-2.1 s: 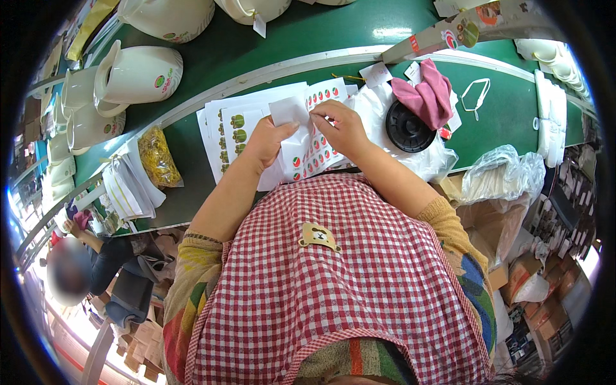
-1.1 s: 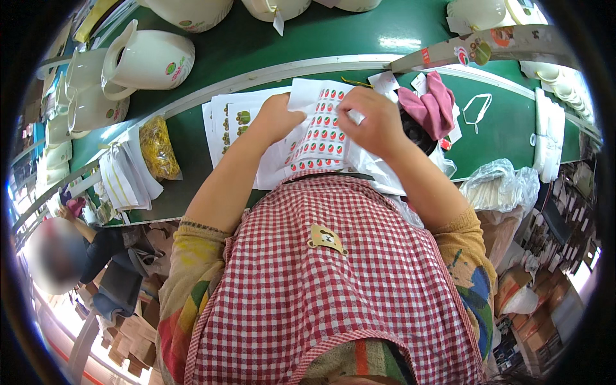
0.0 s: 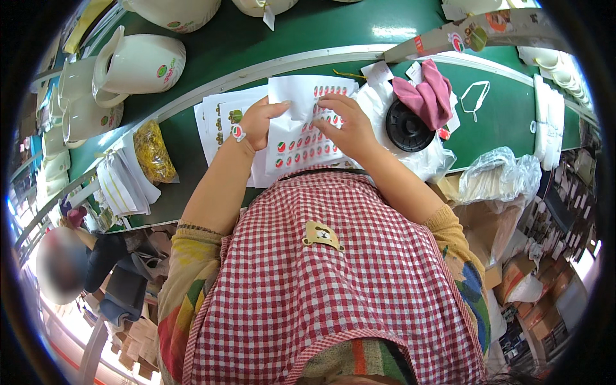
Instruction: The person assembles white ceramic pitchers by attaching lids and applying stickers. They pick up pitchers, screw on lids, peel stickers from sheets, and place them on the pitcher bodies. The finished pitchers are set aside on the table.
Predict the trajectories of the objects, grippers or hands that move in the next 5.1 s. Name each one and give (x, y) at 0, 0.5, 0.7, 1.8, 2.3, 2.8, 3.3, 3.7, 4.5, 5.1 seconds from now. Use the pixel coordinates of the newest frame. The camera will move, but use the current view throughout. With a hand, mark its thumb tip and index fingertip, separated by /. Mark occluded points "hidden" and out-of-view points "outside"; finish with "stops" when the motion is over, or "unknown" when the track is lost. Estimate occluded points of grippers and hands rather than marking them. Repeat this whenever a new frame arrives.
sheet of red and green stickers: (306, 125) (300, 137) (299, 138) (302, 136) (300, 135) (298, 135) (301, 145) (303, 126) (298, 138) (290, 123)
round red and green sticker: (238, 133) (238, 151) (237, 153) (236, 147) (236, 148) (234, 147) (254, 142) (237, 144) (239, 145) (214, 142)
round red and green sticker: hidden hidden hidden hidden hidden hidden (268, 119) (245, 129) (244, 129) (220, 128)
left hand: (289, 102)/(297, 94) (286, 126)/(297, 115) (288, 131)/(294, 119) (290, 129)/(296, 115) (289, 130)/(297, 114) (288, 130)/(295, 115) (308, 119)/(312, 106) (282, 129)/(298, 107) (284, 128)/(302, 111) (259, 119)/(264, 103)
right hand: (317, 125)/(321, 106) (311, 139)/(315, 118) (309, 139)/(313, 120) (315, 132)/(316, 124) (320, 127)/(319, 122) (320, 127)/(320, 121) (284, 129)/(283, 123) (329, 112)/(327, 98) (323, 121)/(324, 113) (341, 102)/(340, 98)

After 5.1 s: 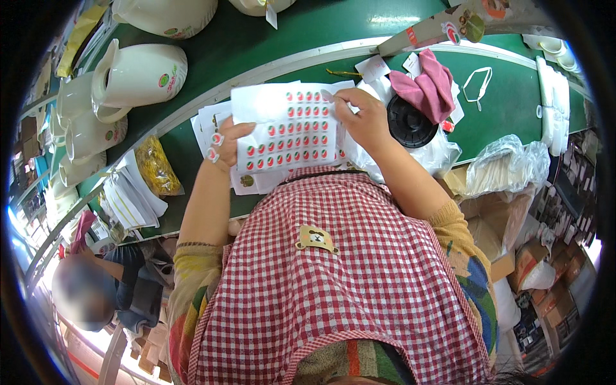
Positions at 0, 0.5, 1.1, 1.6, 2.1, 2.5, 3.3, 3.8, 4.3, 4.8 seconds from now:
sheet of red and green stickers: (289, 127) (289, 141) stops
round red and green sticker: (213, 154) (261, 140) (277, 106) outside (263, 93) (273, 102) (283, 94) (264, 91) (364, 3) (388, 1)
round red and green sticker: (218, 140) (271, 121) (289, 89) outside (277, 61) (285, 76) (292, 70) (278, 67) outside outside
round red and green sticker: (328, 96) (315, 83) (340, 61) (371, 99) (357, 123) (344, 145) (343, 128) (340, 136) hidden hidden
white pitcher with tag: hidden outside outside outside (327, 73) (324, 109) (320, 103) (325, 102) outside outside
left hand: (254, 127)/(260, 110) (311, 92)/(314, 85) (333, 65)/(334, 60) outside (336, 20)/(339, 31) (330, 51)/(331, 54) (333, 44)/(331, 45) (333, 57)/(334, 51) outside outside
right hand: (336, 104)/(335, 100) (317, 99)/(322, 91) (343, 66)/(346, 65) (375, 106)/(377, 106) (334, 169)/(331, 161) (351, 146)/(351, 147) (346, 130)/(353, 130) (356, 145)/(371, 110) (382, 152)/(384, 142) (386, 140)/(387, 134)

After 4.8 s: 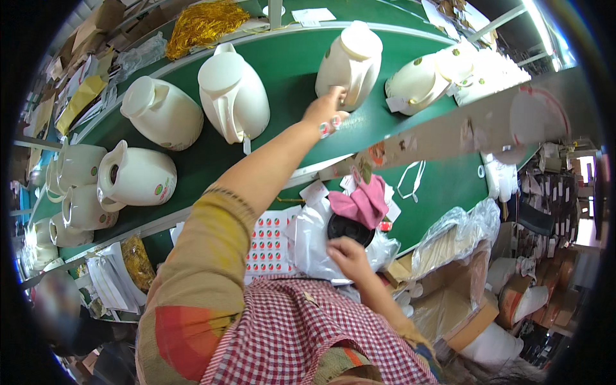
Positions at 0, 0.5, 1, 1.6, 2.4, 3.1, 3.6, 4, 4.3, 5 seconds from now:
round red and green sticker: (324, 128) (265, 215) (218, 167) (208, 222) (221, 220) (213, 188) (287, 116) (257, 189) (241, 201) hidden
round red and green sticker: (336, 122) (275, 212) (293, 214) (290, 256) (280, 250) (279, 205) hidden hidden hidden hidden
white pitcher with tag: (348, 65) (362, 91) stops
white pitcher with tag: (234, 96) (234, 96) (233, 98) (255, 238) (255, 235) (258, 175) (290, 70) (280, 82) stops
left hand: (348, 114)/(343, 95) (294, 184)/(292, 172) (241, 127)/(235, 121) (258, 189)/(263, 188) (266, 189)/(269, 187) (269, 144)/(274, 139) (310, 90)/(299, 82) (278, 156)/(276, 142) (268, 158)/(264, 146) (238, 136)/(234, 125)
right hand: (327, 251)/(328, 246) (283, 215)/(282, 207) (298, 218)/(302, 217) (292, 255)/(292, 258) (281, 251)/(286, 249) (315, 245)/(328, 238) (321, 245)/(324, 242) (264, 201)/(262, 185) (247, 205)/(246, 196) (239, 200)/(238, 199)

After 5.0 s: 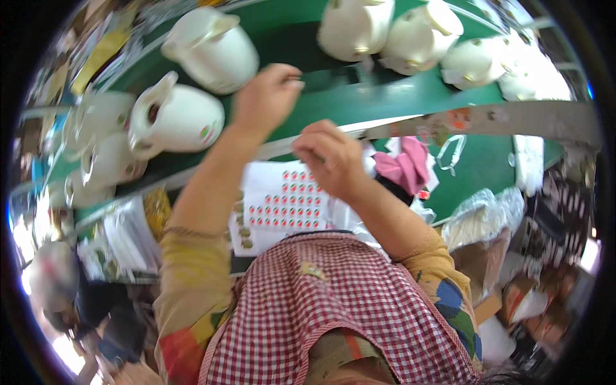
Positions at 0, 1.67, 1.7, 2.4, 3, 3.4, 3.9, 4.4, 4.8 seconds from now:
white pitcher with tag: (212, 50) (316, 166) (314, 166) (318, 166) (319, 165) (318, 164) (284, 20) (289, 14) (289, 14)
left hand: (294, 85)/(289, 73) (312, 110)/(317, 110) (311, 109)/(317, 108) (322, 107)/(325, 105) (326, 108)/(327, 107) (318, 112)/(320, 107) (314, 23)/(304, 16) (276, 27)/(267, 19) (303, 188)/(308, 186)
right hand: (299, 150)/(300, 147) (335, 206)/(335, 203) (330, 206)/(329, 202) (333, 189)/(334, 187) (332, 192)/(336, 182) (339, 206)/(358, 153) (367, 227)/(370, 206) (453, 257)/(455, 253) (397, 268)/(408, 259)

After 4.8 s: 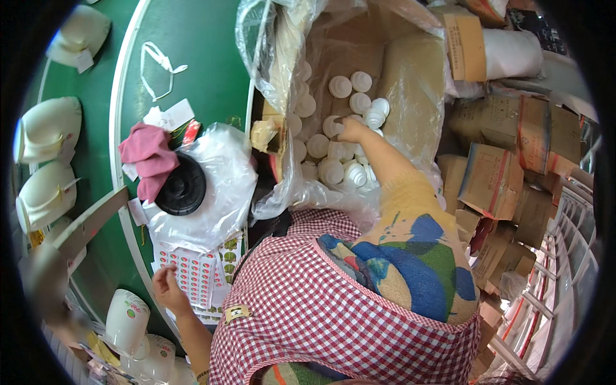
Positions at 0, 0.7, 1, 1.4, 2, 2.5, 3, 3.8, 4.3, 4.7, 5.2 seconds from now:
white round lid: hidden hidden hidden hidden hidden hidden hidden hidden (126, 345) (112, 349) (111, 347)
white round lid: hidden hidden hidden hidden hidden hidden hidden hidden (155, 334) (160, 284) (172, 233)
left hand: (168, 273)/(166, 268) (201, 236)/(199, 230) (209, 218)/(208, 212) (319, 168)/(327, 151) (291, 187)/(307, 163) (291, 181)/(311, 159) (348, 126)/(378, 111) (189, 266)/(165, 264) (156, 363)/(149, 375) (153, 365)/(150, 376) (163, 345)/(151, 349)
right hand: (333, 142)/(334, 118) (333, 157)/(332, 132) (327, 166)/(326, 149) (317, 155)/(319, 145) (313, 161)/(315, 161) (313, 159)/(306, 170) (400, 123)/(362, 103) (171, 253)/(166, 242) (117, 338)/(109, 325) (121, 336)/(110, 341) (185, 244)/(159, 241)

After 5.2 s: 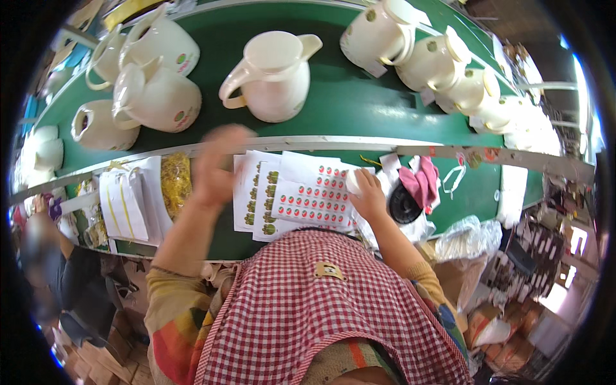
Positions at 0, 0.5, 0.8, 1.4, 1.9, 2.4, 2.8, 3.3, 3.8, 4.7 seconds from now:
white pitcher: (273, 82) (273, 82) (273, 82) (271, 81) (340, 209) (371, 226) (370, 226) (371, 230) stops
white round lid: (272, 51) (272, 51) (272, 51) (271, 52) (399, 216) (416, 242) (416, 237) (423, 251) stops
white round lid: (356, 182) (184, 49) (135, 27) (143, 25) stops
left hand: (244, 156)/(242, 132) (204, 75)/(170, 46) (145, 31)/(129, 17) (243, 99)/(238, 80) (335, 209)/(342, 188) (367, 232)/(375, 213) (366, 232)/(374, 215) (364, 234)/(374, 219) (364, 238)/(375, 224) (368, 242)/(377, 225)
right hand: (350, 196)/(357, 172) (365, 186)/(365, 172) (355, 208)/(354, 199) (294, 101)/(309, 53) (387, 230)/(391, 171) (393, 252)/(412, 207) (404, 237)/(419, 211) (420, 241)/(429, 207) (401, 259)/(417, 219) (403, 260)/(401, 249)

